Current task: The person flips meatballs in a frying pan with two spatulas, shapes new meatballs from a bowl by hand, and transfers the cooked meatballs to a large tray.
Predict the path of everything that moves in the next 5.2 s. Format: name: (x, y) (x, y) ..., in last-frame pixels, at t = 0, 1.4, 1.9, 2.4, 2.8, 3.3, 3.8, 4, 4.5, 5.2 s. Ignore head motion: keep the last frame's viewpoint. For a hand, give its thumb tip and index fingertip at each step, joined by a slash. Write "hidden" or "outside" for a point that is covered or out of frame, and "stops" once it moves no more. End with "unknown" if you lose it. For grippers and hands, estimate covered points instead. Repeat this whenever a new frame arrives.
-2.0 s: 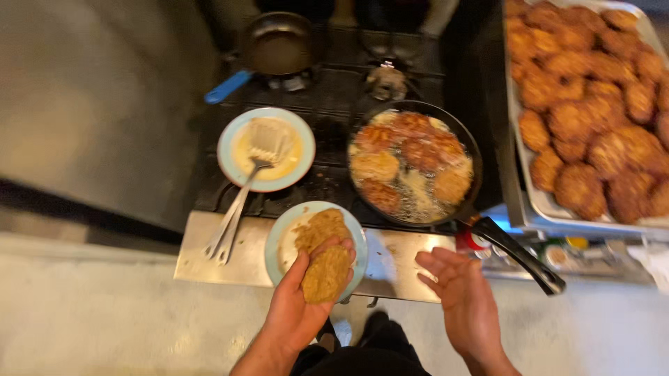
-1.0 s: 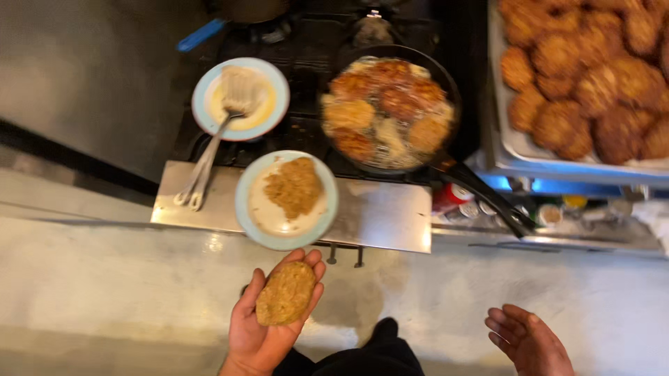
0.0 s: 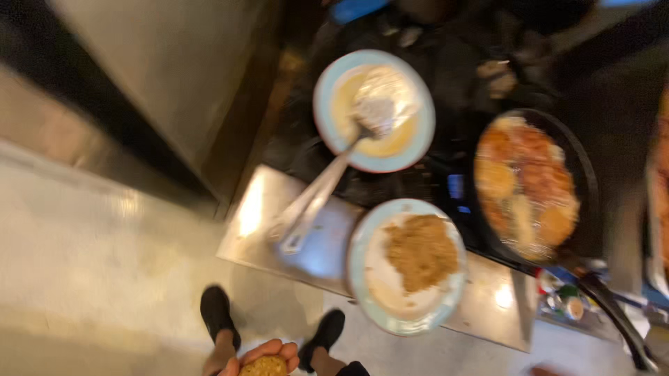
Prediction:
pale oval meat patty: (263, 367) hidden hidden hidden (601, 370) (625, 321) (596, 291) (594, 274) (618, 274) (608, 284)

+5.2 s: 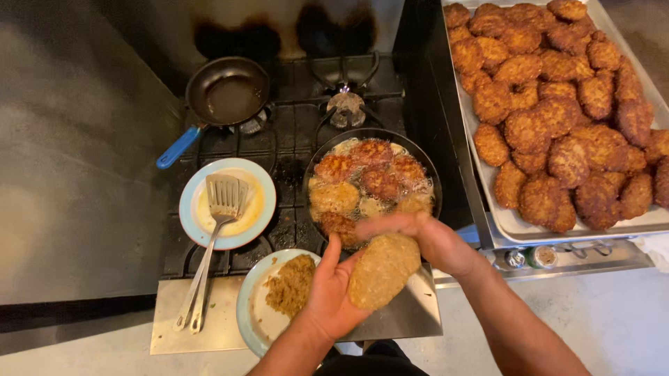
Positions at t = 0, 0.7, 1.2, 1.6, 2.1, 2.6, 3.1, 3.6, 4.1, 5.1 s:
pale oval meat patty: (383, 270) (429, 305) (415, 276) (376, 203) (378, 212) (377, 223) stops
slotted metal spatula: (211, 242) (211, 242) (211, 242) (211, 242) (211, 242) (211, 242) (213, 236) (215, 247) (254, 240) (317, 233)
long slotted metal spatula: (209, 256) (209, 256) (209, 256) (209, 256) (209, 256) (209, 256) (213, 244) (220, 251) (266, 247) (440, 227)
left hand: (334, 236)/(385, 245) (426, 350)/(432, 283) (415, 282)/(424, 264) (376, 215)/(379, 197) (368, 235)/(389, 229) (334, 256)/(338, 243) (219, 284)/(195, 267) (214, 285)/(215, 282) (282, 296)/(285, 288) (264, 275)/(294, 241)
right hand: (421, 209)/(361, 233) (461, 276)/(405, 273) (431, 312)/(439, 258) (500, 299)/(489, 264) (507, 285)/(496, 260) (496, 292)/(490, 270) (419, 304)/(409, 281) (354, 330)/(341, 313) (269, 313)/(263, 325) (459, 285)/(458, 264)

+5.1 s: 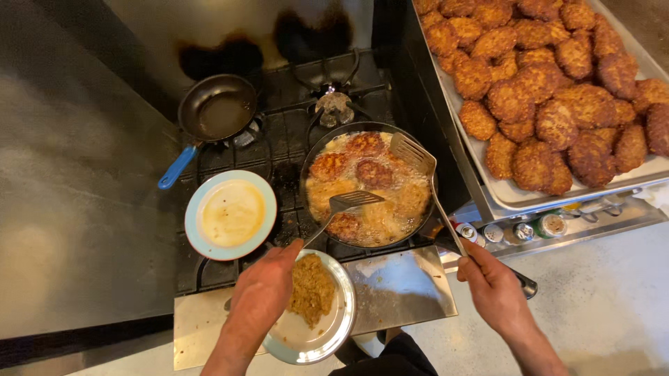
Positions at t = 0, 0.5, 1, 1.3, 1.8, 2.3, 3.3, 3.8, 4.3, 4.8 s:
slotted metal spatula: (319, 230) (344, 196) (347, 190) (348, 192) (348, 191) (345, 194) (325, 190) (324, 193) (325, 181) (307, 187)
long slotted metal spatula: (439, 207) (438, 199) (436, 199) (432, 197) (435, 187) (438, 184) (425, 151) (422, 145) (403, 165) (421, 173)
browned fried meat patty: (365, 144) (365, 144) (365, 144) (365, 144) (365, 144) (365, 144) (365, 144) (351, 154) (354, 144) (377, 139)
left hand: (273, 277)/(298, 241) (305, 236)/(334, 204) (308, 220)/(333, 193) (310, 225)/(335, 197) (313, 227)/(338, 195) (308, 233)/(331, 200) (295, 231)/(310, 201) (291, 239)/(307, 204) (291, 231)/(308, 194) (281, 229)/(290, 203)
right hand: (465, 261)/(463, 241) (458, 250)/(456, 232) (453, 246)/(452, 229) (442, 243)/(445, 222) (455, 237)/(454, 216) (463, 234)/(459, 215) (460, 177)/(449, 169) (470, 181)/(455, 170) (443, 186)/(430, 191) (459, 212)/(451, 212)

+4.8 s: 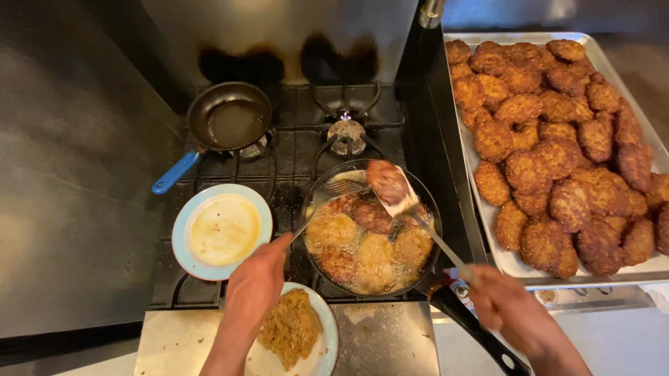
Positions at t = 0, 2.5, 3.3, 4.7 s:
slotted metal spatula: (308, 220) (327, 243) (318, 250) (321, 229)
long slotted metal spatula: (428, 229) (597, 85) (431, 230) (428, 237)
browned fried meat patty: (387, 182) (537, 56) stops
browned fried meat patty: (372, 216) (372, 216) (372, 216) (384, 206)
left hand: (274, 262)/(288, 235) (302, 287)/(305, 271) (277, 293)/(294, 261) (291, 280)/(304, 254)
right hand: (461, 278)/(452, 276) (607, 109)/(607, 112) (471, 271)/(456, 257) (477, 277)/(456, 275)

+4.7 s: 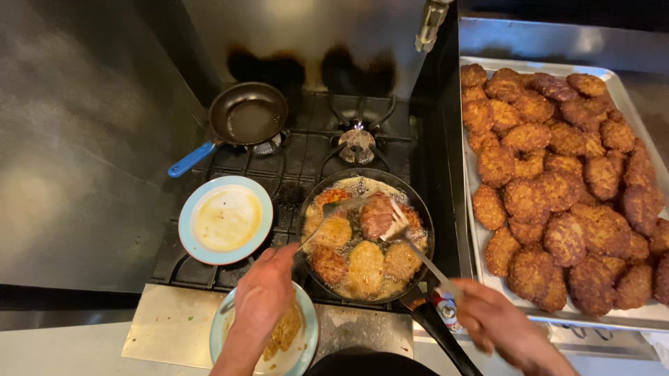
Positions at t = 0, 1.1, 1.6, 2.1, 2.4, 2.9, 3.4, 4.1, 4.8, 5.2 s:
slotted metal spatula: (316, 230) (334, 216) (317, 232) (313, 235) (310, 237) (331, 246) (343, 243) (323, 234) (322, 233) (312, 224)
long slotted metal spatula: (416, 251) (406, 250) (395, 262) (620, 186) (653, 195) (512, 211) (420, 263) (409, 251) (398, 256) (391, 255)
browned fried meat patty: (377, 215) (380, 196) (364, 216) (593, 124) (605, 136) stops
browned fried meat patty: (410, 220) (410, 220) (410, 220) (410, 220) (410, 220) (410, 220) (410, 220) (377, 213) (372, 211) (372, 210)
left hand: (280, 274)/(297, 251) (311, 244)/(315, 247) (291, 260)/(299, 255) unknown
right hand: (458, 296)/(439, 292) (425, 321)/(407, 308) (415, 312)/(401, 307) (621, 231)/(601, 218) (627, 226)/(636, 226) (526, 301)/(520, 288) (427, 309)/(433, 282) (428, 291)/(424, 274) (416, 299)/(414, 277) (409, 308)/(404, 285)

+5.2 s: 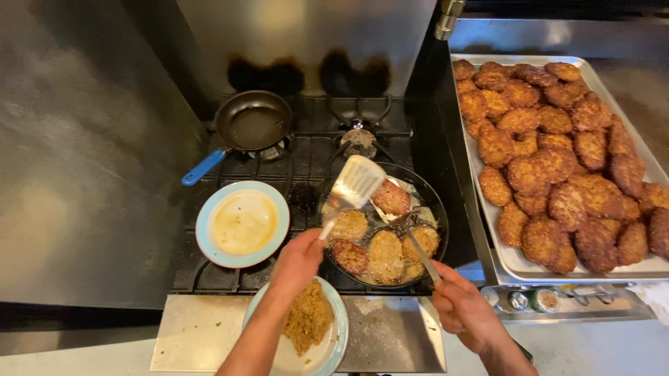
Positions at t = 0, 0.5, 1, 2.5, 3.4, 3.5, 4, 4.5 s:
slotted metal spatula: (336, 215) (345, 233) (334, 249) (321, 248) (306, 239) (302, 240) (303, 245) (297, 240)
long slotted metal spatula: (412, 238) (395, 258) (389, 266) (580, 165) (443, 276) (444, 274) (459, 233) (454, 217)
browned fried meat patty: (390, 197) (376, 220) (376, 225) (567, 122) (561, 131) stops
golden round meat patty: (421, 243) (421, 243) (421, 243) (421, 243) (421, 243) (421, 244) (413, 202) (384, 185)
left hand: (320, 241)/(326, 235) (326, 259)/(330, 264) (314, 266)/(323, 270) (303, 279)/(311, 269) (286, 274)/(294, 264) (282, 275)/(289, 265) (280, 281)/(289, 271) (277, 278)/(284, 266)
right hand: (437, 284)/(427, 265) (421, 310)/(402, 291) (406, 325)/(389, 300) (590, 203)/(584, 192) (528, 332)/(504, 307) (530, 326)/(510, 305) (538, 282)/(513, 265) (504, 253)/(495, 247)

